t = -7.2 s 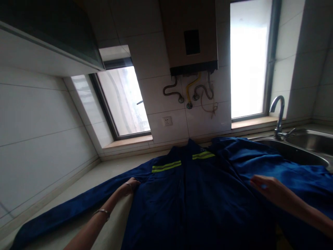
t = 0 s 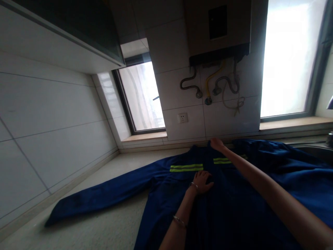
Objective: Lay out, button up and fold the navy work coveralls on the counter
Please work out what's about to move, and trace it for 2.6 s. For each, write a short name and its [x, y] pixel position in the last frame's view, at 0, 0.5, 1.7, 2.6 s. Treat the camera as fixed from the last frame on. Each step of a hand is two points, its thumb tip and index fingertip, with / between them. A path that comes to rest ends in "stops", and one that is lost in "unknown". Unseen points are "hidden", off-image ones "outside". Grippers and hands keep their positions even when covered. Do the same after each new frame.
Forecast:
left hand: [214, 185]/[213, 177] [215, 185]/[213, 176] [215, 183]/[213, 176] [216, 176]/[216, 173]
right hand: [212, 143]/[212, 143] [200, 150]/[200, 148] [214, 143]/[214, 143] [205, 145]/[206, 141]

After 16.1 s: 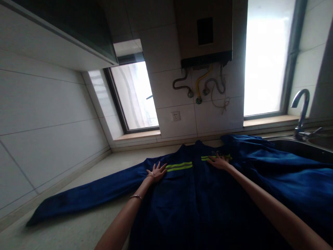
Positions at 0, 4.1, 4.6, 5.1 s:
navy work jacket with yellow reflective stripes: [198, 194] [192, 179] [192, 180] [194, 185]
left hand: [167, 169]/[166, 164] [200, 162]/[200, 157] stops
right hand: [209, 163]/[207, 159] [198, 131]/[199, 130] [181, 150]/[184, 147] [196, 161]/[197, 158]

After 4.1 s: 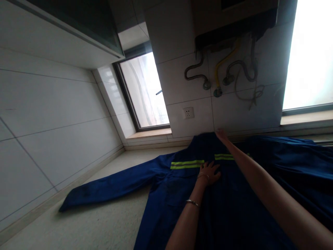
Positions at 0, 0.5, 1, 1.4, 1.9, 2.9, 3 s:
navy work jacket with yellow reflective stripes: [211, 193] [211, 194] [213, 203] [215, 216] [216, 225] [217, 234] [218, 236]
left hand: [221, 173]/[220, 165] [221, 173]/[219, 167] [221, 174]/[219, 165] [202, 171]/[201, 164] [163, 190]/[160, 179] stops
right hand: [217, 131]/[218, 129] [196, 154]/[199, 149] [216, 170]/[216, 165] [225, 178]/[225, 171] [243, 198]/[237, 183] outside outside

